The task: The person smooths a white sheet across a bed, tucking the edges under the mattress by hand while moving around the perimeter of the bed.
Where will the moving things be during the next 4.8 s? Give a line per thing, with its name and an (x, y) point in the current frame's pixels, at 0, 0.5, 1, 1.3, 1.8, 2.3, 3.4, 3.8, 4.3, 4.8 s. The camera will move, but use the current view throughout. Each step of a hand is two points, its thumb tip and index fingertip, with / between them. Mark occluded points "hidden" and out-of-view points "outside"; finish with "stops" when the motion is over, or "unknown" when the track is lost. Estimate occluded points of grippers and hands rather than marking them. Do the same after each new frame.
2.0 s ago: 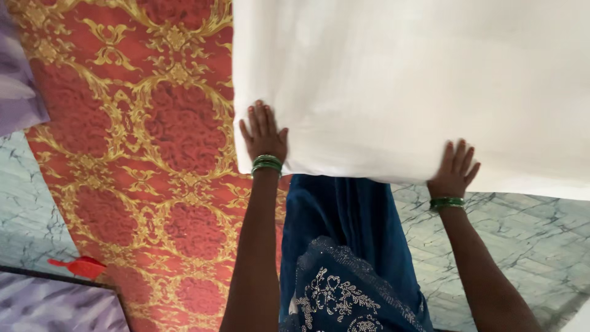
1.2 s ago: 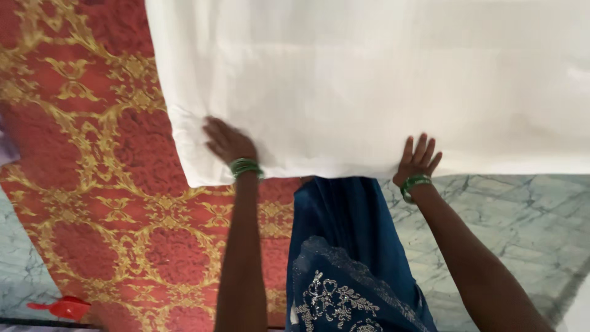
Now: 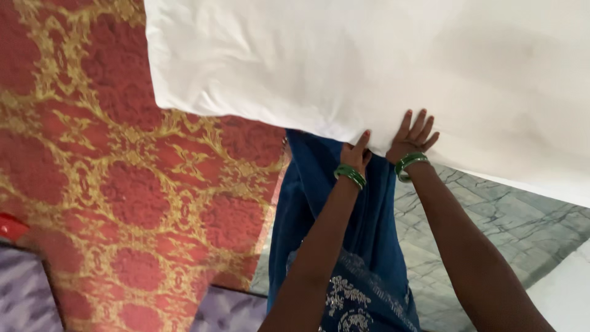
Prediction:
white bed sheet: (383, 78) (416, 77) (401, 74) (398, 63) (401, 69) (402, 71) (436, 65) (447, 53) (457, 55) (487, 23)
left hand: (368, 131)/(361, 140) (389, 131)/(387, 128) (415, 119)/(413, 118) (434, 117)/(430, 107) (387, 141)/(385, 141) (334, 131)/(294, 132) (366, 102)/(333, 89) (451, 115)/(435, 92) (443, 115)/(429, 93) (445, 116)/(433, 94)
right hand: (395, 150)/(413, 110) (453, 181)/(443, 167) (433, 135)/(423, 121) (458, 121)/(453, 102) (415, 169)/(414, 151) (406, 181)/(411, 159) (483, 170)/(495, 132) (502, 160)/(515, 136) (539, 178)/(573, 151) (545, 174)/(577, 148)

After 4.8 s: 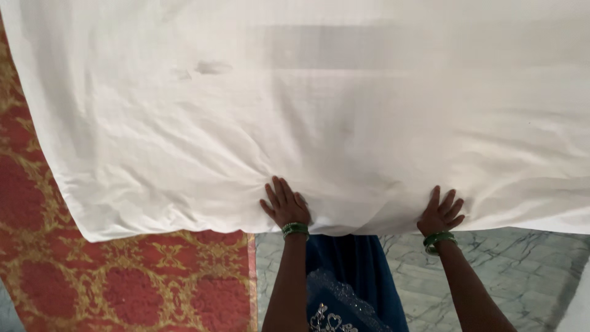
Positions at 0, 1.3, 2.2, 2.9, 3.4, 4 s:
white bed sheet: (309, 115) (351, 124) (363, 147) (385, 159) (374, 159) (376, 165)
left hand: (296, 194)/(280, 179) (364, 214)/(340, 188) (366, 207)/(344, 192) (439, 228)/(446, 202) (443, 233)/(448, 210) (481, 240)/(486, 218)
right hand: (426, 214)/(439, 186) (422, 224)/(434, 188) (415, 221)/(422, 194) (473, 241)/(456, 228) (463, 231)/(446, 227) (470, 192)/(471, 178)

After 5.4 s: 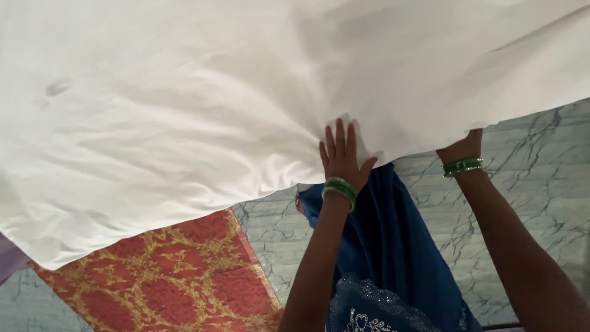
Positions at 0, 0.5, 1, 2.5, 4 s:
white bed sheet: (254, 97) (281, 70) (284, 66) (350, 95) (469, 39)
left hand: (375, 158)/(349, 123) (378, 149)/(351, 122) (379, 145)/(352, 119) (379, 143)/(354, 119) (405, 124)/(390, 111)
right hand: (433, 128)/(443, 110) (418, 128)/(438, 101) (430, 123)/(437, 101) (446, 116)/(441, 102) (585, 117)/(560, 95)

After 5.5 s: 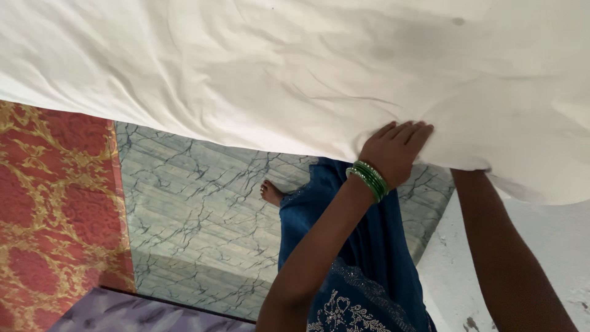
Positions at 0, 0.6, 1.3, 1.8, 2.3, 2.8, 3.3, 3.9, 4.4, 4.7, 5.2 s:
white bed sheet: (332, 78) (323, 75) (343, 54) (367, 35) (380, 3) outside outside outside outside outside outside
left hand: (409, 149)/(429, 125) (385, 174)/(404, 152) (390, 178)/(404, 150) (392, 177)/(404, 148) (424, 174)/(418, 140) (583, 200)/outside (569, 189)/outside outside (565, 217)/outside (533, 223)/(588, 198) (537, 167)/(551, 127)
right hand: (444, 138)/(450, 111) (442, 148)/(452, 126) (452, 178)/(470, 167) (511, 165)/(518, 158) (570, 180)/(558, 160) (556, 191)/(548, 177) (538, 211)/(542, 211) (582, 167)/(571, 154) outside (557, 223)/(553, 203) (562, 189)/outside

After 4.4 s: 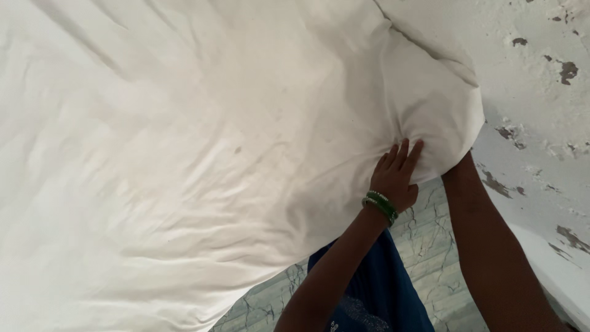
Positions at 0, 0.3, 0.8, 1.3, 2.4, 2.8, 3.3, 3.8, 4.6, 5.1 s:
white bed sheet: (207, 148) (211, 145) (201, 154) (185, 177) (192, 227) (173, 236) (154, 251) (152, 278) (154, 278) (133, 299)
left hand: (408, 183)/(419, 141) (420, 185)/(420, 141) (361, 168)/(332, 147) (302, 200)/(277, 191) (243, 271)/(224, 274) (244, 272)/(226, 275) (253, 270)/(231, 265) (260, 307)/(244, 297) (189, 322)/(209, 305) outside
right hand: (451, 103)/(435, 91) (463, 140)/(447, 126) (399, 153)/(427, 123) (402, 146)/(423, 106) (352, 201)/(325, 177) (341, 209)/(314, 186) (248, 275)/(223, 258) (223, 292)/(193, 289) (220, 315)/(191, 299) (219, 315)/(194, 296)

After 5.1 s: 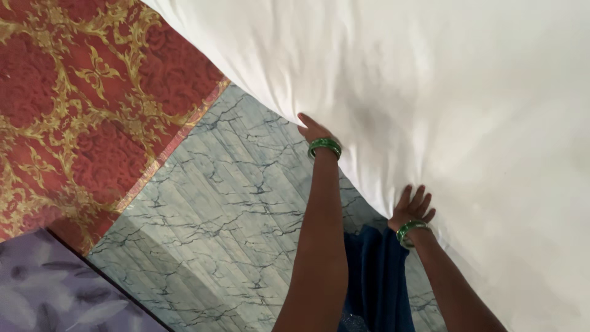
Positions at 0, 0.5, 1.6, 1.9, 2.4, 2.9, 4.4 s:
white bed sheet: (433, 120) (432, 83) (413, 60) (404, 58) (367, 44) (335, 29) outside
left hand: (297, 114)/(301, 123) (298, 109)/(303, 125) (299, 111)/(300, 124) (301, 115)/(301, 125) (230, 65)/(242, 81) (219, 58)/(231, 67) outside
right hand: (396, 223)/(411, 186) (396, 225)/(410, 189) (399, 214)/(412, 181) (379, 171)/(400, 145) (310, 117)/(301, 78) (282, 96)/(279, 52) (269, 92)/(275, 52)

